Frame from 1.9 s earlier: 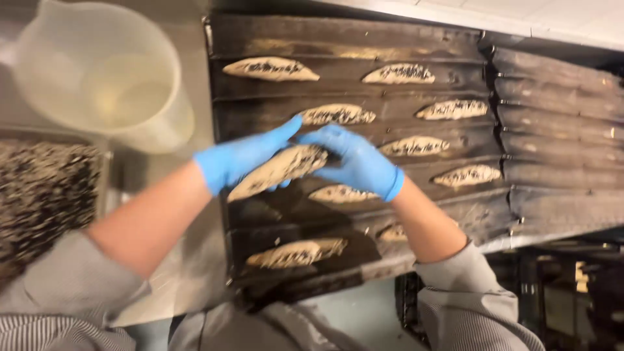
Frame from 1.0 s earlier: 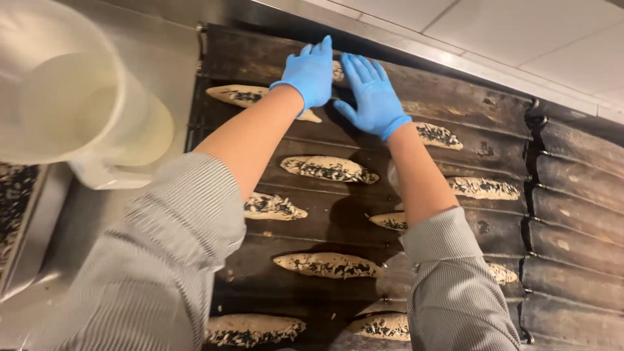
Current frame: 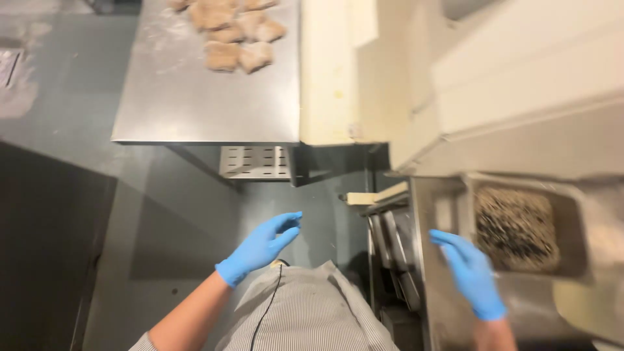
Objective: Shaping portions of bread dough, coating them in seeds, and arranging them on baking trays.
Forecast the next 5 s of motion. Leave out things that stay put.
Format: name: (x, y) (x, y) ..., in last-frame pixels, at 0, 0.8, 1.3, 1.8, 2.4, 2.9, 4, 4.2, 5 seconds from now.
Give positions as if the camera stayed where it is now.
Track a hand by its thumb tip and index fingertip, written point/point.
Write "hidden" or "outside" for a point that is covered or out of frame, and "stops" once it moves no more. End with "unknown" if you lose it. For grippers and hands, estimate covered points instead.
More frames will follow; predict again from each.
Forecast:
brown dough portion: (255, 57) (254, 73) (257, 73) outside (304, 69) stops
brown dough portion: (222, 56) (222, 56) (222, 56) (225, 59) (243, 48) (265, 24) outside outside hidden
brown dough portion: (251, 23) (251, 23) (251, 23) (251, 23) (251, 23) (251, 23) (250, 35) (249, 36) (250, 20)
left hand: (297, 232)/(300, 215) (231, 124)/(234, 121) (234, 41)/(242, 50) (224, 61)/(218, 41) (240, 49)/(240, 45) outside/(259, 6) (254, 30)/(265, 21) (245, 27)/(250, 25) (241, 11)/(243, 10)
right hand: (447, 246)/(437, 234) (256, 60)/(268, 67) (248, 33)/(253, 34) outside outside (267, 21)/(275, 16) outside outside (260, 7)/(273, 8)

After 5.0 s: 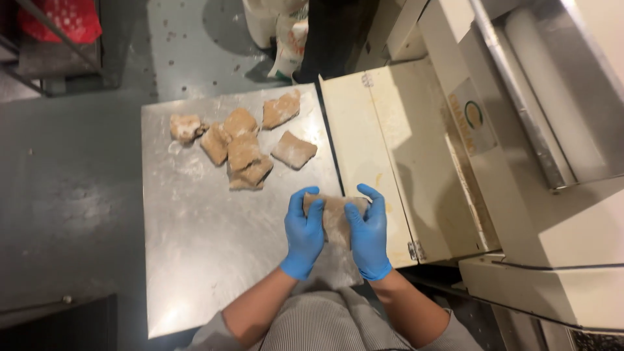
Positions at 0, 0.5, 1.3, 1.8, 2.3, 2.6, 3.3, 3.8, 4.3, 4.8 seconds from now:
brown dough portion: hidden hidden hidden hidden hidden hidden (368, 199) (351, 190) (288, 223) (286, 234)
brown dough portion: (335, 215) (471, 174) (323, 127) stops
brown dough portion: (293, 150) (293, 151) (301, 163) (350, 222) (545, 119) (564, 94) hidden hidden hidden hidden
left hand: (319, 204)/(317, 194) (316, 169)/(308, 158) (303, 168)/(295, 160) (339, 213)/(342, 211) (279, 234)/(285, 229) (278, 233)/(286, 230) (276, 254)/(281, 248) (237, 275)/(243, 268) (266, 223)/(257, 222) (266, 237)/(260, 230)
right hand: (350, 206)/(356, 192) (501, 141)/(484, 146) (554, 126)/(556, 128) (368, 209)/(362, 204) (570, 89)/(562, 97) (561, 76)/(551, 78) (350, 176)/(364, 175) (342, 196)/(350, 178) (311, 218)/(313, 217) (306, 228)/(309, 227)

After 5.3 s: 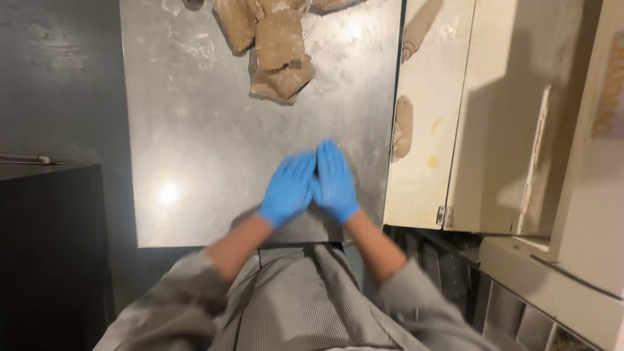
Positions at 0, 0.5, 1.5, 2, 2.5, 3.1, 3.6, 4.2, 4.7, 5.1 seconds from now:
brown dough portion: (315, 175) (320, 163) (334, 189) (421, 291) outside outside outside outside outside outside
left hand: (310, 178)/(312, 150) (316, 143)/(302, 116) (315, 205)/(330, 174) (403, 259)/(413, 263) outside outside outside (591, 336)/(579, 328) outside outside
right hand: (310, 171)/(323, 142) (325, 136)/(350, 111) (330, 194)/(354, 162) outside outside outside outside outside outside outside

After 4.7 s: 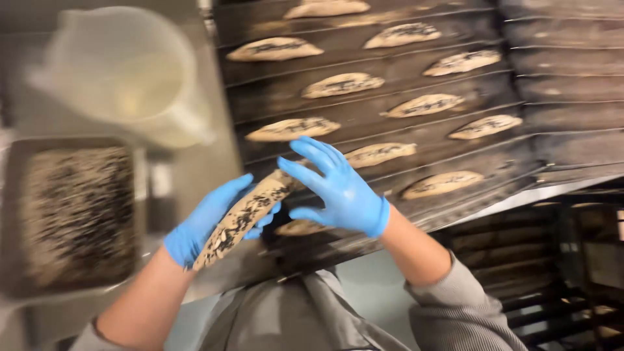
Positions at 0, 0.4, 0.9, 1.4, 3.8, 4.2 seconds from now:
brown dough portion: (246, 214) (433, 42) outside outside stops
dark grooved baking tray: (375, 117) (375, 117) (375, 117) (375, 117) (361, 93) (360, 90)
left hand: (244, 174)/(272, 189) (415, 58)/(407, 53) (409, 10)/outside outside unknown
right hand: (296, 208)/(288, 158) (437, 56)/(436, 28) (445, 9)/outside (434, 9)/outside (381, 213)/(365, 219) (379, 218)/(366, 221)

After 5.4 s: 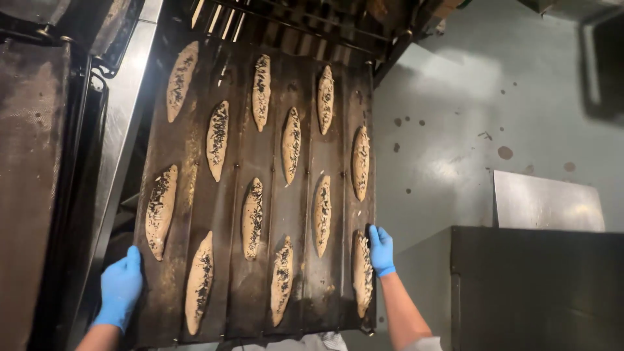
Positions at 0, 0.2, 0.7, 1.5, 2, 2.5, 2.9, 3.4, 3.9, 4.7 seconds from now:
dark grooved baking tray: (258, 190) (254, 185) (258, 181) (357, 100) hidden hidden hidden hidden hidden hidden
left hand: (133, 247)/(136, 264) (132, 247)/(136, 263) (133, 246)/(136, 262) (300, 125)/(295, 123) (387, 280)/(392, 277) outside outside outside outside outside
right hand: (370, 227)/(367, 235) (370, 228)/(366, 236) (370, 227)/(364, 234) (394, 175)/(393, 170) (410, 138)/(403, 141) (386, 293)/(375, 290) outside outside outside outside

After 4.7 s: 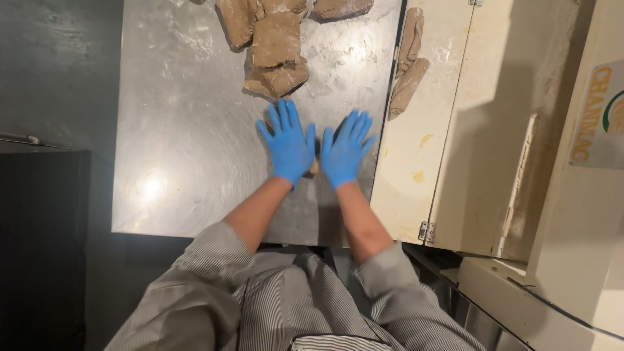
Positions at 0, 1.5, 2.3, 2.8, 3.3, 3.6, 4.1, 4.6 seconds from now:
brown dough portion: (314, 166) (314, 213) (381, 235) outside outside outside outside outside
left hand: (312, 135)/(293, 109) (284, 242)/(297, 215) (349, 201)/(347, 207) outside outside outside outside (535, 346)/outside
right hand: (325, 138)/(353, 119) (304, 237)/(320, 203) (441, 305)/(459, 293) outside outside outside outside outside

